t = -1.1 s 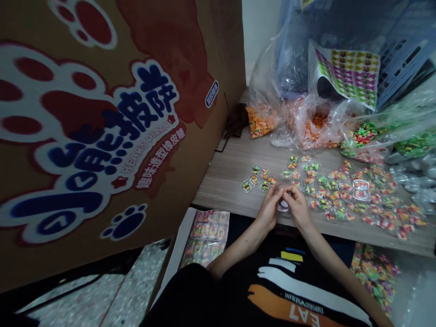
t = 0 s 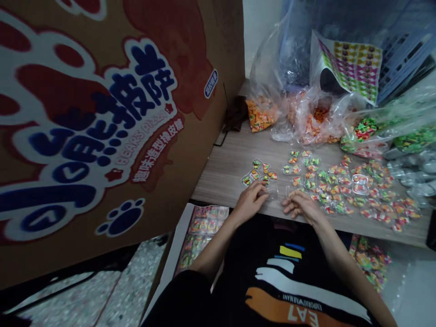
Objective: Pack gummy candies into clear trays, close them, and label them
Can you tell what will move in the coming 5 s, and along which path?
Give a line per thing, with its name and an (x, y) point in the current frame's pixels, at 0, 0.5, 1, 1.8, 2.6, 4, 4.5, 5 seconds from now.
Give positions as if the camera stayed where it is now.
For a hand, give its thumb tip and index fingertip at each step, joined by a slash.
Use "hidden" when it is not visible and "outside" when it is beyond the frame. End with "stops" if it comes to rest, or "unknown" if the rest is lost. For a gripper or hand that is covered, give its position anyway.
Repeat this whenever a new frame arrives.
clear plastic tray lids: (274, 195) (264, 195) (267, 206) (262, 203) (264, 200) (257, 192) (254, 201) (254, 201)
clear tray of gummy candies: (269, 178) (269, 178) (269, 178) (274, 195) hidden hidden hidden hidden
clear tray of gummy candies: (250, 178) (250, 178) (250, 178) (250, 178) (250, 178) (250, 178) (253, 176) (241, 183)
left hand: (266, 196)/(266, 196) (267, 193)/(262, 194) (272, 205)/(269, 206) (260, 201)/(257, 205) (262, 198)/(258, 199) (253, 187)/(263, 195) (252, 184)/(251, 188) (246, 194)/(248, 197)
right hand: (287, 196)/(289, 200) (281, 197)/(283, 192) (289, 200)/(292, 190) (273, 201)/(273, 185) (295, 185)/(294, 172) (254, 199)/(252, 188) (265, 170)/(269, 162) (260, 175)/(264, 161)

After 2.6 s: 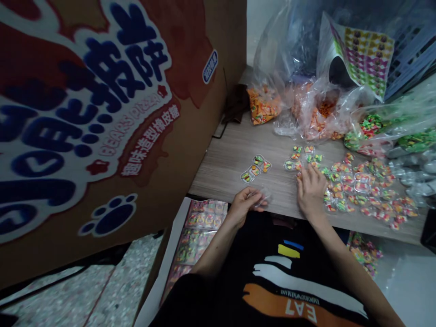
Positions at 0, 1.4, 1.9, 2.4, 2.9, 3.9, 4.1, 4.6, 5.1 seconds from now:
clear plastic tray lids: (264, 196) (258, 188) (255, 197) stops
clear tray of gummy candies: (262, 163) (262, 163) (263, 163) (261, 163) (260, 164) (259, 167) (260, 168) (259, 170) (291, 165)
clear tray of gummy candies: (251, 174) (251, 174) (254, 171) (242, 178) (240, 179) (240, 179) (240, 179) (240, 179) (249, 179)
left hand: (264, 195)/(259, 196) (255, 183)/(265, 192) (253, 180)/(252, 184) (246, 190)/(248, 193) (245, 190)/(247, 193) (245, 190)/(246, 193) (245, 190)/(246, 193) (245, 190)/(246, 193) (253, 189)/(253, 193)
right hand: (298, 182)/(297, 169) (256, 196)/(254, 184) (267, 166)/(271, 157) (262, 171)/(266, 155) (257, 170)/(258, 155) (264, 175)/(255, 164) (261, 181)/(256, 166) (259, 187)/(253, 171) (292, 174)/(290, 162)

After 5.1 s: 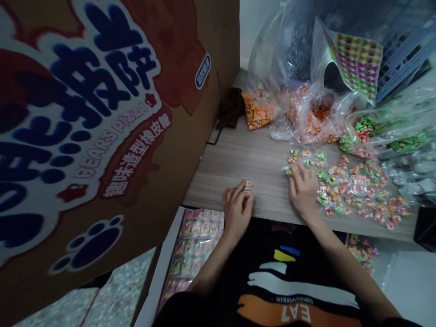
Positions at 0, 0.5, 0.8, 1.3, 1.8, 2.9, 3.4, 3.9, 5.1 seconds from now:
clear plastic tray lids: (258, 204) (262, 195) hidden hidden hidden hidden hidden hidden hidden
clear tray of gummy candies: (247, 186) (267, 185) (267, 188) (272, 189) (267, 189) (337, 175) hidden hidden hidden
sheet of yellow, pink and green labels: (351, 64) (351, 64) (351, 64) (351, 64) (351, 64) (351, 64) (351, 64) (354, 64) (288, 105)
left hand: (251, 197)/(252, 200) (260, 193)/(263, 196) (260, 187)/(266, 180) (269, 193)/(268, 178) (263, 196)/(267, 182) unknown
right hand: (290, 179)/(288, 166) (264, 208)/(260, 187) (272, 198)/(273, 179) (272, 194)/(275, 178) (266, 196)/(267, 181) (322, 183)/(324, 171) (339, 129)/(334, 119) (333, 58)/(330, 51) (286, 170)/(281, 165)

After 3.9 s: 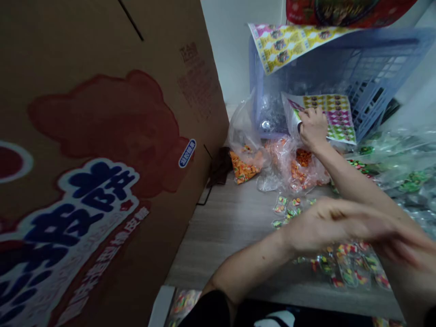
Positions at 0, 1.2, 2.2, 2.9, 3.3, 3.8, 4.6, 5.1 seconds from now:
sheet of yellow, pink and green labels: (323, 118) (259, 179) (259, 183) (262, 182) (261, 183) (258, 181) (238, 229) (238, 229)
pink sticker label: hidden (263, 234) (263, 234) (269, 238) (269, 239) (276, 239) (344, 270) (321, 264)
left hand: (380, 225)/(406, 242) (261, 234)/(269, 232) (269, 243)/(275, 245) (275, 245)/(279, 245) (277, 247)/(279, 244) (272, 246)/(274, 243) (237, 246)/(213, 234) (310, 248)/(316, 245)
right hand: (301, 118)/(298, 113) (270, 241)/(264, 234) (273, 241)/(270, 246) (277, 243)/(276, 249) (278, 244)/(276, 250) (284, 230)/(280, 232) (349, 265)/(350, 264) (319, 258)/(318, 258)

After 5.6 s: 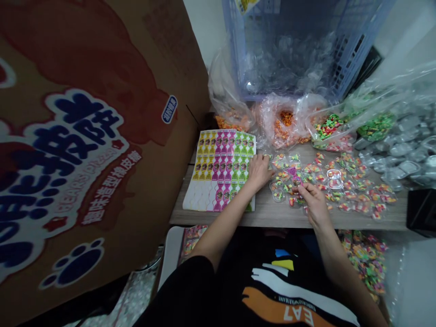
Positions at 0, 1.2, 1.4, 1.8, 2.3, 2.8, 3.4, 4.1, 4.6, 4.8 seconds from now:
clear tray of gummy candies: (270, 171) (278, 189) (277, 189) (277, 190) (275, 188) (273, 187) (278, 198) (285, 195) (280, 196) (278, 197)
pink sticker label: (295, 176) (280, 182) (280, 182) (279, 182) (276, 182) (273, 181) (279, 201) (281, 193) (282, 184) (281, 186)
left hand: (272, 170)/(270, 160) (280, 186)/(286, 181) (279, 188)/(284, 181) (280, 187)/(282, 183) (277, 182)/(275, 189) (275, 178)/(272, 184) (277, 191)/(279, 186) (271, 193)/(274, 182) (279, 192)/(276, 193) (280, 193)/(275, 193)
right hand: (298, 186)/(298, 190) (284, 188)/(284, 195) (283, 188)/(283, 195) (282, 187)/(283, 196) (277, 187)/(280, 198) (286, 186)/(286, 187) (282, 191)/(284, 194) (294, 197)/(286, 191) (290, 194)/(289, 183) (281, 193)/(282, 188)

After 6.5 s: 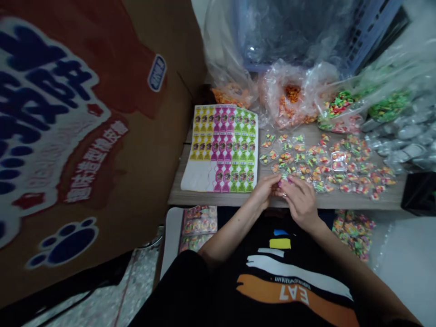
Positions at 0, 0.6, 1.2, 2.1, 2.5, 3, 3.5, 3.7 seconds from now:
clear tray of gummy candies: (280, 188) (369, 230) hidden hidden hidden hidden hidden hidden
sheet of yellow, pink and green labels: (222, 149) (222, 149) (233, 145) (244, 145) (244, 141) (242, 131) (246, 166) (246, 166)
pink sticker label: (280, 185) (369, 229) hidden hidden hidden hidden hidden hidden
pink sticker label: (219, 178) (219, 178) (219, 178) (265, 167) (268, 167) (335, 158) (344, 182) (321, 181)
left hand: (285, 173)/(283, 181) (242, 196)/(243, 198) (253, 176)/(250, 181) (268, 187)/(270, 190) (272, 185)/(271, 190) (246, 179)/(246, 183) (293, 177)/(293, 189) (313, 161)/(306, 174)
right hand: (287, 195)/(278, 183) (369, 224)/(366, 223) (284, 186)/(287, 168) (273, 184)/(267, 187) (275, 183)/(270, 186) (331, 154)/(330, 152) (343, 182)/(340, 179) (324, 188)/(318, 181)

